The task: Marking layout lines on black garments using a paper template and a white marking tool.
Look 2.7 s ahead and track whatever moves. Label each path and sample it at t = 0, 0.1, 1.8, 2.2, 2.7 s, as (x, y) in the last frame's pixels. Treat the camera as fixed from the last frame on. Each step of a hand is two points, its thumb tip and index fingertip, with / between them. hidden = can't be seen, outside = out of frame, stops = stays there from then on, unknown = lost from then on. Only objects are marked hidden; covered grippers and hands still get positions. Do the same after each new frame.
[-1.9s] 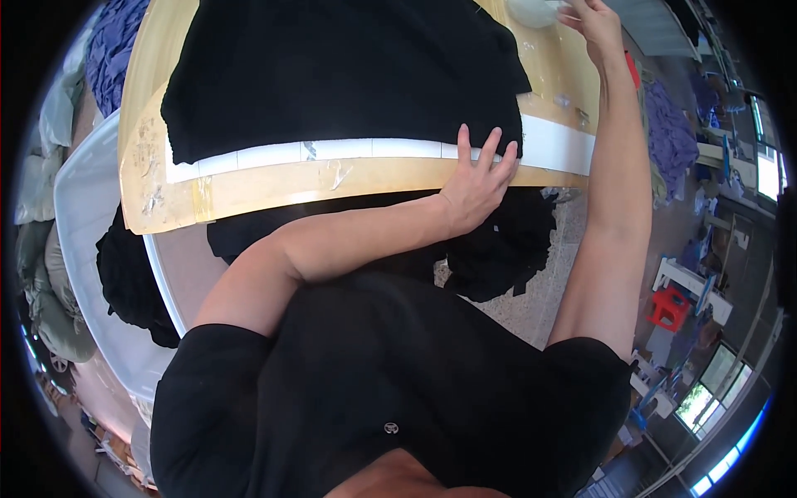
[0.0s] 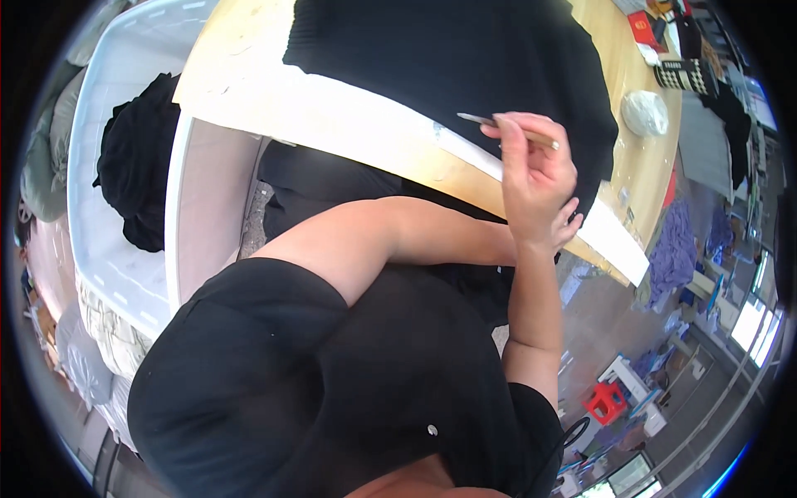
black knit garment: (461, 62) (461, 62) (134, 101) (141, 184) (141, 184)
black knit garment: (330, 178) (330, 178) (330, 178) (302, 217) (341, 291)
left hand: (553, 223)/(562, 206) (569, 258)/(582, 240) (84, 81)/(92, 68) (274, 157)/(264, 140) (284, 177)/(289, 166)
right hand: (490, 117)/(496, 115) (502, 119)/(508, 119) (428, 224)/(428, 175) (414, 208)/(411, 191) (597, 408)/(594, 397)

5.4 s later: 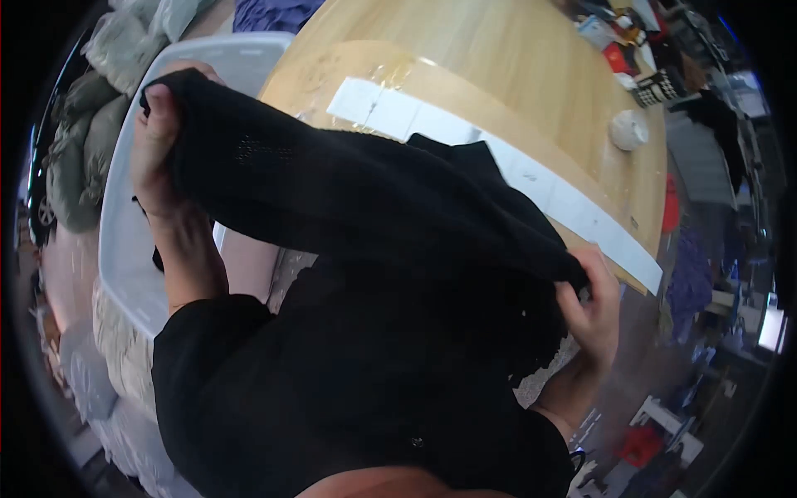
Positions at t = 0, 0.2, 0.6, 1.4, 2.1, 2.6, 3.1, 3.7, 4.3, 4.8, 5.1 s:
black knit garment: (374, 199) (372, 219) (352, 234) (386, 193) (457, 268) (440, 203) (445, 213) (423, 203) stops
left hand: (193, 88)/(245, 73) (230, 94)/(248, 89) (282, 115)/(296, 100) (332, 113)/(381, 97) (378, 176)/(381, 169) (350, 107)/(350, 108) (359, 113)/(352, 114) (560, 245)/(575, 224) (555, 265)/(572, 226) (550, 275)/(579, 238) (551, 274)/(579, 241)
right hand: (563, 272)/(566, 255) (591, 269)/(589, 262) (470, 217)/(464, 199) (488, 265)/(493, 232) (589, 299)/(602, 271) (615, 214)/(614, 209) (592, 211)/(590, 210) (579, 229)/(589, 225) (616, 136)/(630, 129) (635, 121)/(630, 129) (647, 130)/(640, 135)

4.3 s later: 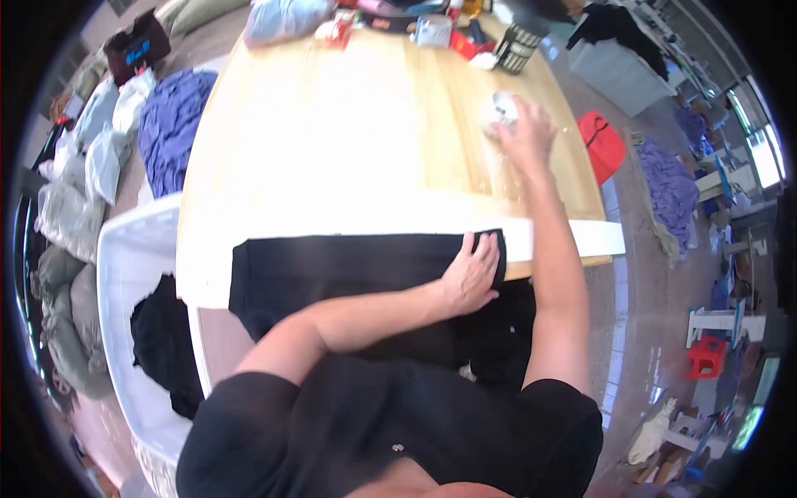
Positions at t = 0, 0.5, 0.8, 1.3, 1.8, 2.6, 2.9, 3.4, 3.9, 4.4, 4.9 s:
thin marking brush: hidden (521, 108) (534, 116) (548, 223) (517, 240) (478, 227) (439, 231) (386, 235) (340, 218) (295, 238) (367, 223)
left hand: (494, 295)/(495, 249) (494, 306)/(508, 258) (495, 305)/(509, 260) unknown
right hand: (504, 129)/(516, 112) (522, 97)/(523, 107) (539, 99)/(534, 108) (562, 217)/(561, 216) (518, 239)/(522, 235) (495, 218)/(493, 218) (446, 225)/(449, 218) (389, 233)/(388, 227) (341, 219)/(341, 210) (295, 238)/(294, 232) (369, 247)/(355, 241)

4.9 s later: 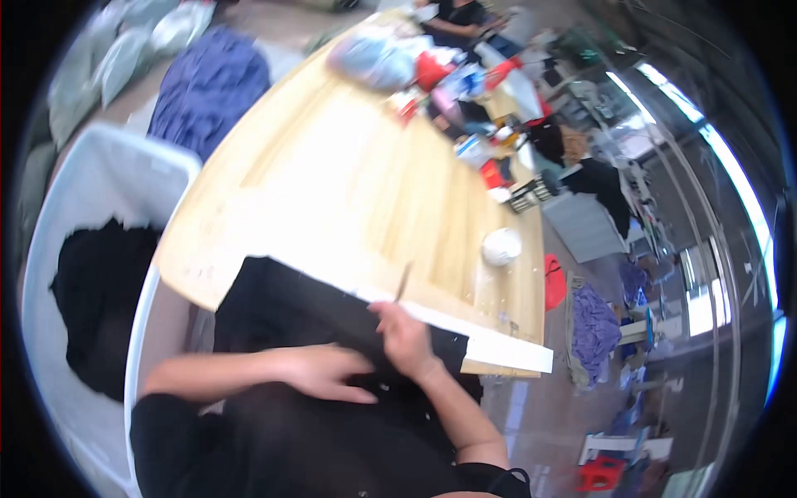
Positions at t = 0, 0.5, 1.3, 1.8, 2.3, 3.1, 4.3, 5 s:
black knit garment: (330, 326) (330, 326) (317, 337) (392, 325) (374, 295) (387, 211) (483, 193) (367, 247)
thin marking brush: (400, 294) (391, 296) (363, 281) hidden hidden (440, 271) hidden (481, 312)
left hand: (369, 395)/(374, 368) (219, 339)/(203, 327) (228, 345)/(227, 332) (257, 386)/(274, 365) (317, 292)/(320, 303) (389, 273)/(401, 247) (342, 15)/(367, 30) (258, 248)/(254, 252)
right hand: (393, 313)/(383, 304) (386, 309)/(383, 289) (352, 299)/(345, 286) unknown

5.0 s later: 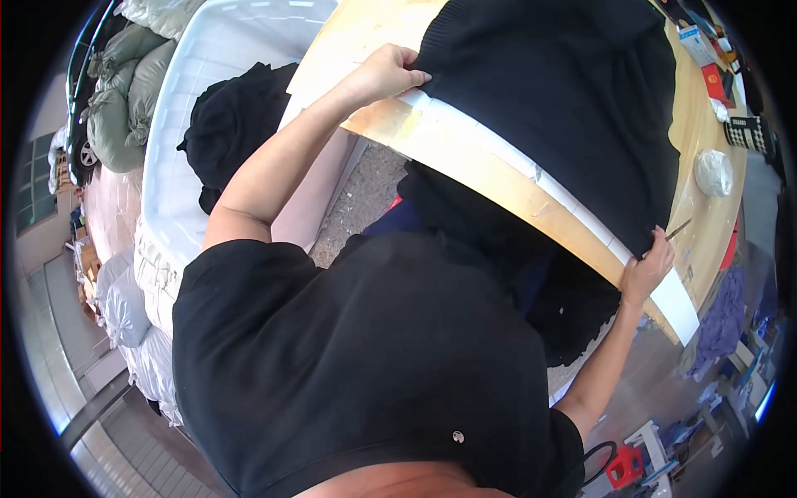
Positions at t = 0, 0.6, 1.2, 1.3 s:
black knit garment: (560, 106) (558, 115) (594, 144) (596, 145)
thin marking brush: (667, 238) (665, 249) (682, 228) (683, 226)
left hand: (428, 78)/(422, 82) (597, 221)/(615, 220) (621, 263)/(636, 272) (621, 265)/(636, 273)
right hand: (643, 258)/(657, 230) (652, 276)/(653, 245) (664, 241)/(668, 233) (664, 241)/(668, 232)

